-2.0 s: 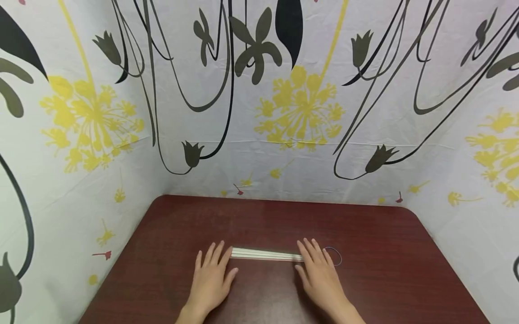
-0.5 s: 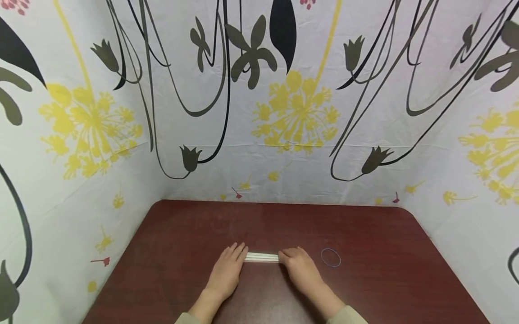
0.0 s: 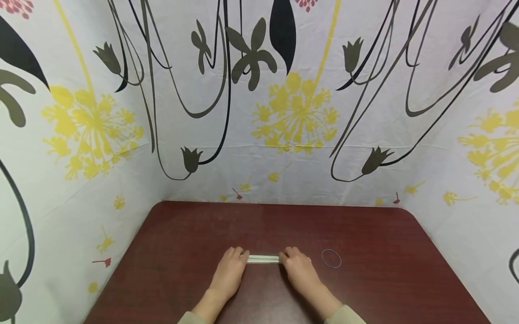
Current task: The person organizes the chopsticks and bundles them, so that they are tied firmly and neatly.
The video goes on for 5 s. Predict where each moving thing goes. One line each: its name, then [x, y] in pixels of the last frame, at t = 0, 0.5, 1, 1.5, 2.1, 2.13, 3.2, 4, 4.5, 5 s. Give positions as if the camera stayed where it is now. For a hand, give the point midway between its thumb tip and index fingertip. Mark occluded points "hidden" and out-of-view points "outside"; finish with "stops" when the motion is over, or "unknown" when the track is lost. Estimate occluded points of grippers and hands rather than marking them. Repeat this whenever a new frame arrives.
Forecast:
left hand: [248, 259] [249, 262] [250, 263] [249, 270] [240, 265] [240, 264] [250, 255] [244, 248] [245, 248] [247, 254]
right hand: [290, 259] [289, 262] [289, 264] [290, 265] [292, 258] [292, 254] [301, 231] [313, 232] [299, 234] [296, 238]

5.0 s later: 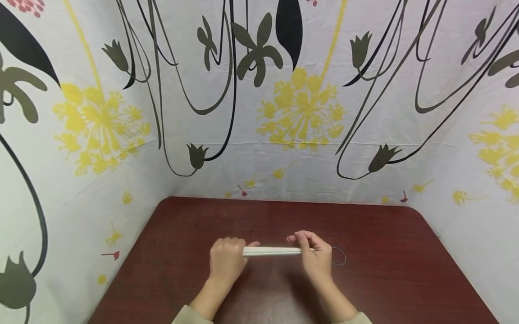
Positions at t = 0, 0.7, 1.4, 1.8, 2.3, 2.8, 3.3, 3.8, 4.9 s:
blue rubber band: [337, 256] [337, 256] [337, 256] [337, 256] [337, 256] [335, 255] [327, 249] [311, 245] [300, 254]
left hand: [252, 250] [246, 246] [238, 248] stops
right hand: [301, 235] [306, 234] [317, 232] [340, 246] [346, 248] [347, 251] [333, 244] [319, 242] [301, 266]

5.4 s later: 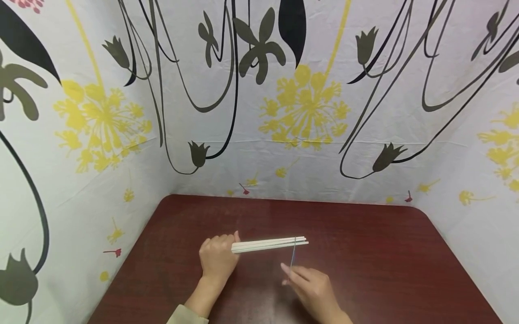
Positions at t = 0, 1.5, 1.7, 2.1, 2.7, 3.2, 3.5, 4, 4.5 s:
bundle of white chopsticks: [257, 246] [260, 257] [261, 257] [261, 251] [260, 244] [258, 243] [261, 245] [261, 251] [263, 253]
blue rubber band: [294, 251] [304, 265] [306, 266] [303, 255] [302, 248] [299, 251] [307, 247] [308, 256] [307, 259]
right hand: [288, 274] [314, 265] [312, 261] [304, 256] [305, 264] [298, 279] [320, 268] [320, 260] [308, 258]

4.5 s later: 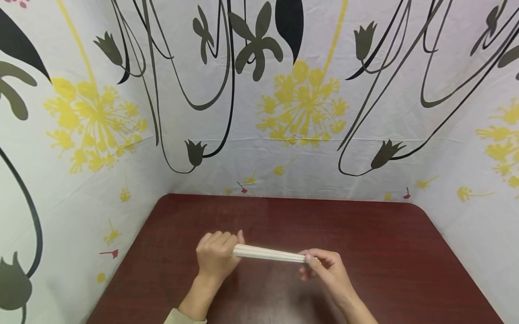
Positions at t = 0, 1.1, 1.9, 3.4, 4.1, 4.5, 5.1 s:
bundle of white chopsticks: [262, 253] [262, 248] [264, 251] [271, 250] [273, 251] [276, 257] [279, 260]
blue rubber band: [307, 258] [304, 249] [300, 255] [293, 251] [292, 254] [290, 258] [284, 259]
left hand: [237, 243] [237, 242] [238, 241] [245, 239] [247, 242] [251, 247] [253, 248]
right hand: [307, 257] [320, 252] [305, 259] [296, 252] [295, 255] [285, 261] [280, 262]

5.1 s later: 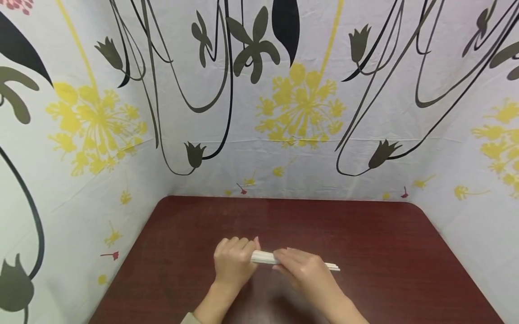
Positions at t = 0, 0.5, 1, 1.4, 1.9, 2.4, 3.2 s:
blue rubber band: [283, 258] [278, 258] [279, 260] [273, 257] [277, 253] [285, 252] [277, 250]
right hand: [280, 260] [285, 261] [277, 261] [287, 258] [294, 255] [301, 255] [303, 252]

